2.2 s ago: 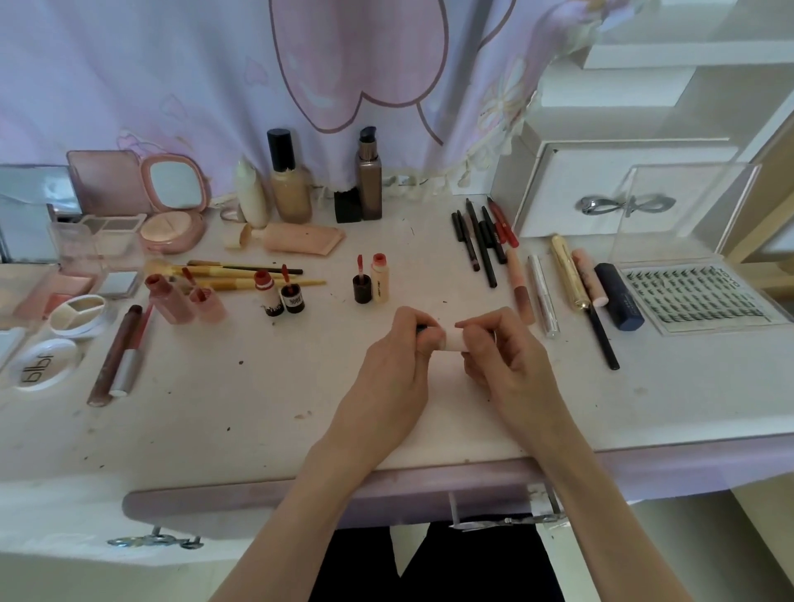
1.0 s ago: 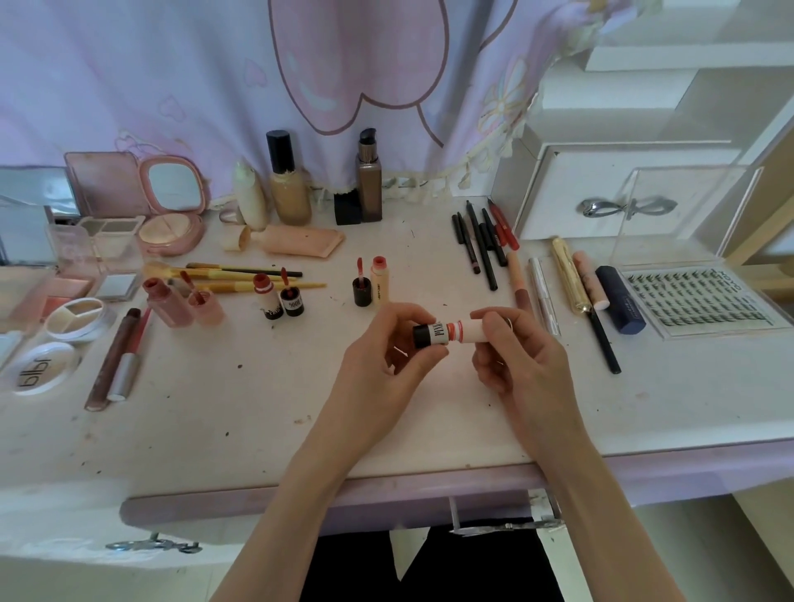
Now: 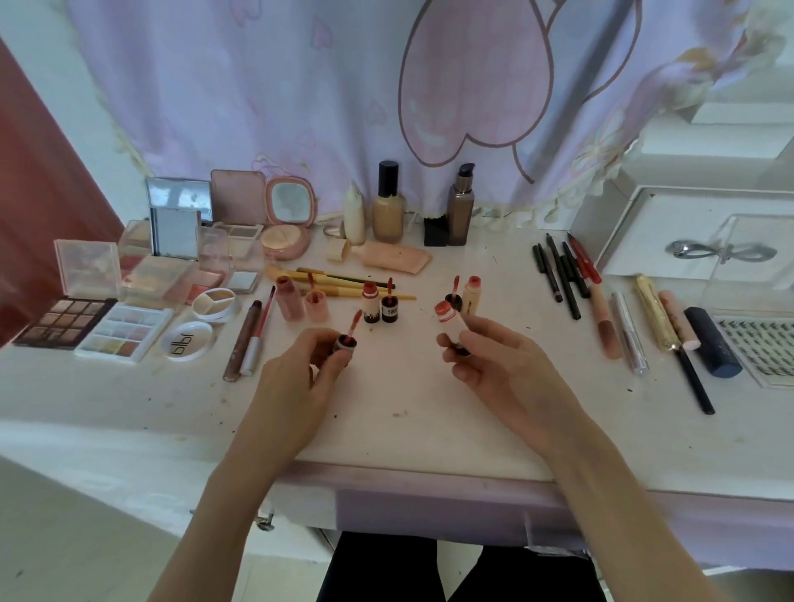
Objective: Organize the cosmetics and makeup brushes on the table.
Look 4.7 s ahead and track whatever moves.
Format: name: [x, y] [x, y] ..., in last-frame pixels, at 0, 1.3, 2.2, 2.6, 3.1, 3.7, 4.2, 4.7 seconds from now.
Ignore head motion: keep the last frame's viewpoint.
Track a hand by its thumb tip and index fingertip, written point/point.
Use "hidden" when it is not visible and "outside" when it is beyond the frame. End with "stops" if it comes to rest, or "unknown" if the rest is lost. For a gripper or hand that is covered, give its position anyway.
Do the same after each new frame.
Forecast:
pale pink lip tint bottle with black base: [453, 326] [390, 322] stops
black and white lip tint applicator cap: [346, 340] [367, 327] stops
peach lip gloss tube: [600, 307] [600, 307] [600, 307] [602, 301] [554, 331] [551, 339] [564, 349] [563, 352]
brown lip gloss applicator cap: [609, 340] [609, 340] [618, 329] [621, 324] [605, 324] [601, 334] [616, 346] [630, 336]
left hand: [349, 347]/[349, 336] [360, 337]/[352, 306] [557, 358]/[563, 325] [551, 357]/[562, 334] [548, 341]/[553, 323] [564, 344]/[549, 337] [554, 344]/[543, 352] [570, 361]/[566, 338]
right hand: [457, 336]/[441, 319] [393, 333]/[394, 312] [595, 319]/[617, 313] [622, 312]/[634, 321] [602, 313]/[582, 327] [595, 328]/[586, 327] [605, 310]/[598, 334] [617, 318]/[623, 329]

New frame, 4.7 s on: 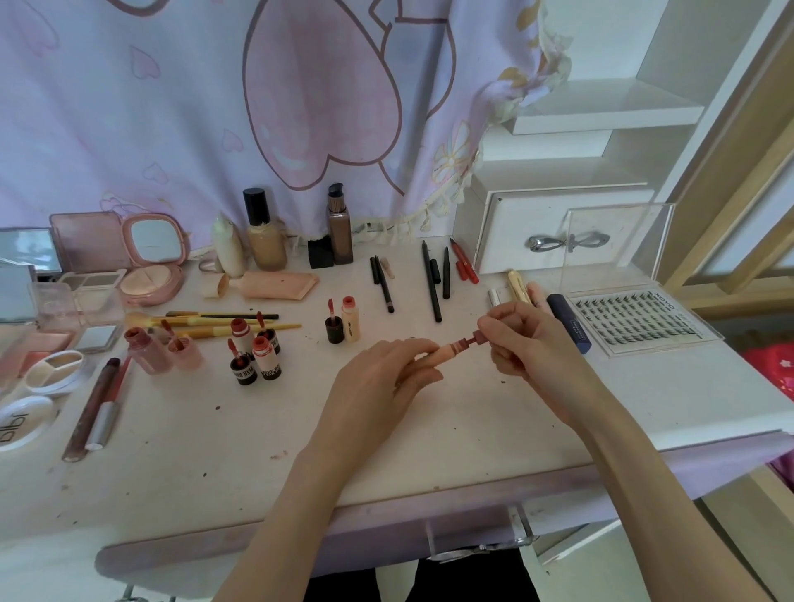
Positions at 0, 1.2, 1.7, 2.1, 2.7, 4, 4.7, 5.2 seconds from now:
peach lip gloss tube: [434, 359] [330, 342] stops
brown lip gloss applicator cap: [480, 336] [393, 326] [359, 334] [355, 335] [355, 341] stops
silver mascara tube: [494, 298] [494, 298] [494, 298] [494, 298] [494, 298] [464, 347] [463, 361] [466, 359]
left hand: [441, 367]/[439, 344] [336, 355]/[333, 338] [335, 340]/[331, 322] [333, 342]/[333, 323] [375, 380]/[374, 352] [460, 349]/[458, 344] [469, 360]/[456, 367] [456, 353]/[455, 352]
right hand: [477, 319]/[482, 328] [391, 341]/[386, 331] [357, 343]/[355, 335] [352, 343]/[352, 337] [416, 348]/[412, 345] [520, 318]/[512, 319] [503, 328]/[494, 311] [484, 325]/[475, 341]

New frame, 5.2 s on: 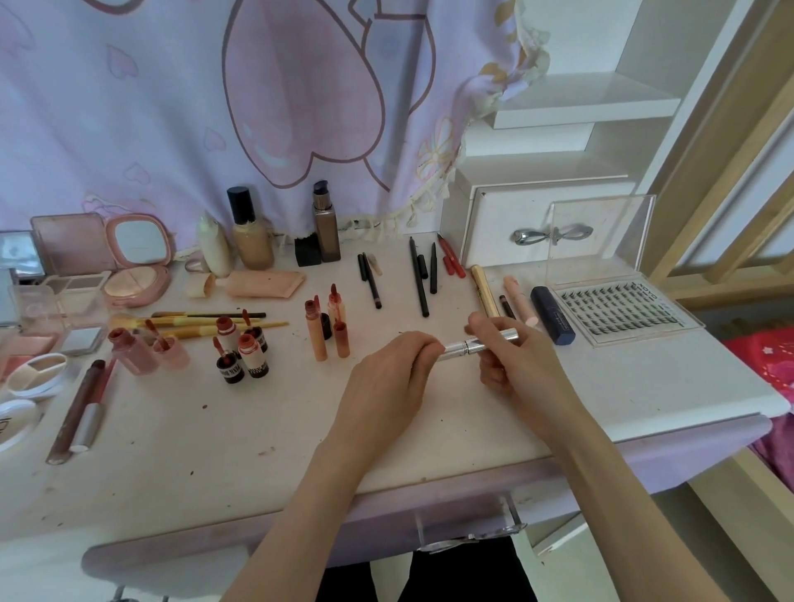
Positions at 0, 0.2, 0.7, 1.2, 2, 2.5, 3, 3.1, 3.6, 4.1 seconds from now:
silver mascara tube: [452, 351] [444, 356] [437, 350] [423, 364] [249, 416] [237, 419] [229, 426] [225, 427] [210, 419] [145, 420]
silver-capped mascara wand: [494, 340] [494, 337] [496, 320] [477, 334] [328, 375] [326, 376] [328, 381] [326, 381] [326, 383] [306, 395]
left hand: [442, 346]/[441, 345] [457, 365]/[444, 350] [446, 355]/[440, 339] [425, 368]/[422, 356] [248, 411]/[257, 399] [236, 412]/[245, 400] [225, 419]/[235, 407] [223, 419]/[233, 407] [202, 417]/[212, 404] [144, 417]/[138, 404]
right hand: [469, 317]/[461, 334] [470, 322]/[464, 321] [492, 314]/[496, 282] [479, 322]/[463, 325] [339, 360]/[327, 367] [337, 357]/[326, 370] [341, 366]/[328, 374] [340, 368]/[326, 376] [340, 374]/[327, 379] [317, 394]/[315, 388]

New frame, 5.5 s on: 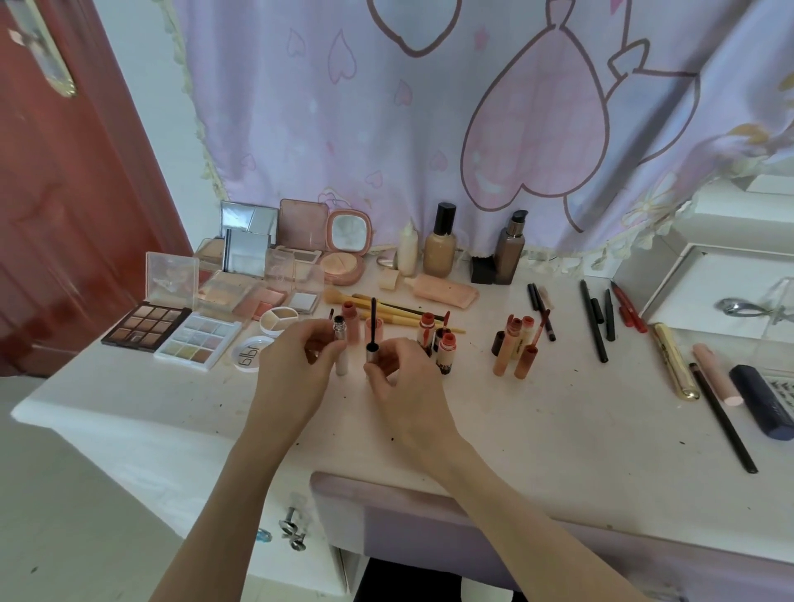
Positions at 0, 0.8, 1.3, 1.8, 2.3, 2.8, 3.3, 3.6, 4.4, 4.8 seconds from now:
gold mascara tube: [669, 350] [669, 350] [669, 350] [669, 350] [672, 346] [683, 346] [652, 396] [643, 409] [640, 400] [624, 396]
gold-capped mascara wand: [685, 385] [685, 385] [685, 385] [685, 385] [716, 379] [754, 373] [682, 381] [697, 394] [685, 381] [673, 368]
left hand: [338, 338]/[338, 328] [337, 347]/[335, 321] [390, 388]/[394, 365] [610, 441]/[615, 408] [637, 407]/[642, 384] [639, 386]/[634, 335] [683, 411]/[661, 402] [690, 426]/[668, 410] [682, 416]/[664, 405] [656, 404]/[646, 398]
right hand: [366, 359]/[369, 351] [366, 360]/[369, 346] [422, 404]/[415, 391] [681, 417]/[671, 409] [689, 369]/[693, 360] [754, 357]/[752, 375] [698, 364]/[674, 376] [670, 362]/[684, 386] [664, 366]/[668, 368] [665, 361]/[669, 360]

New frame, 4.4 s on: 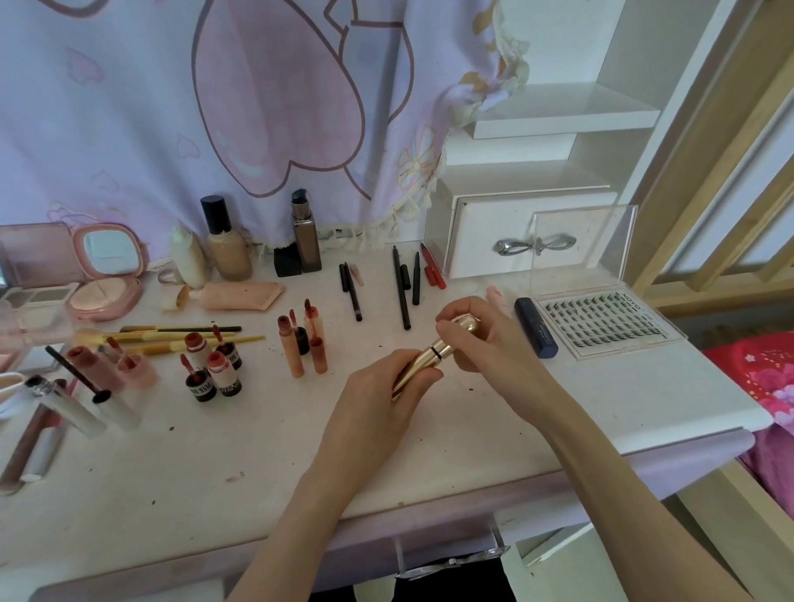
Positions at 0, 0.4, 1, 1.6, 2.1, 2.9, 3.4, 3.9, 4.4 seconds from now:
gold mascara tube: [417, 366] [411, 363] [407, 364] [289, 417] [242, 440] [237, 431] [232, 444] [249, 436] [251, 428]
gold-capped mascara wand: [457, 334] [447, 324] [455, 316] [356, 386] [342, 403] [389, 388] [335, 390] [300, 400] [299, 400]
left hand: [442, 374]/[438, 364] [432, 365]/[428, 360] [431, 366]/[425, 350] [304, 423]/[301, 401] [240, 446]/[247, 422] [231, 436]/[238, 412] [231, 451]/[243, 420] [249, 455]/[248, 427] [252, 449]/[245, 424]
right hand: [435, 325]/[436, 327] [435, 320]/[436, 319] [438, 302]/[443, 317] [344, 392]/[341, 379] [335, 406]/[324, 400] [388, 387]/[375, 383] [330, 393]/[321, 381] [290, 407]/[282, 392] [300, 407]/[286, 385]

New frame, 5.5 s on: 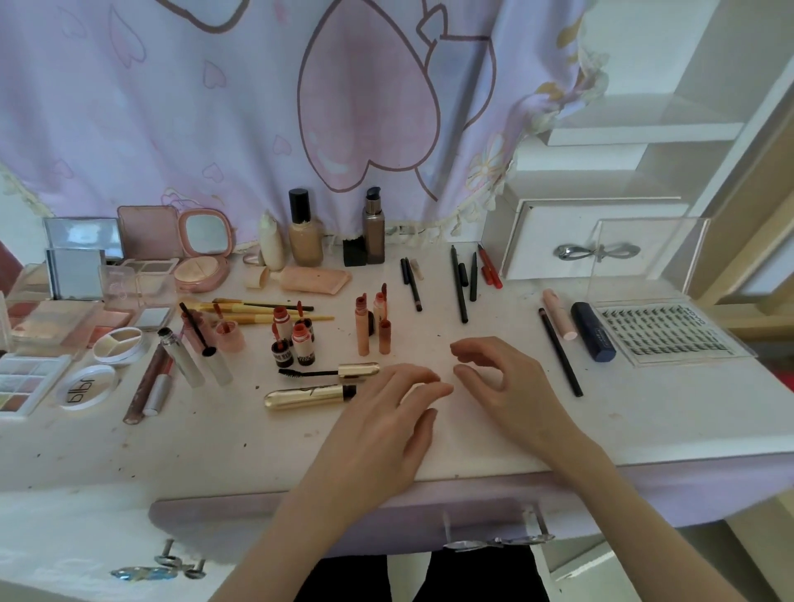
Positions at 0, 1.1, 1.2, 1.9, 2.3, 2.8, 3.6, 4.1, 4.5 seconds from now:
long black eyebrow pencil: [561, 353] [561, 353] [561, 353] [561, 353] [561, 353] [563, 351] [506, 352] [495, 345] [507, 337]
black lip liner pencil with pink band: [413, 287] [420, 307] [425, 305] [467, 304] [466, 283] stops
black eyeliner pen: [459, 284] [459, 284] [459, 284] [476, 311] [476, 284] stops
left hand: [432, 408]/[445, 386] [475, 346]/[460, 301] [475, 346]/[460, 301] [475, 347]/[460, 305] [473, 347]/[458, 305] [475, 349]/[459, 308] [481, 359]/[485, 353] [473, 356]/[475, 350] [473, 340]/[476, 327]
right hand: [453, 365]/[445, 345] [403, 283]/[390, 265] [407, 281]/[396, 267] [452, 277]/[443, 253] [528, 285]/[517, 274] [543, 335]/[561, 312] [513, 344]/[506, 350] [506, 336]/[502, 344] [535, 332]/[523, 332]

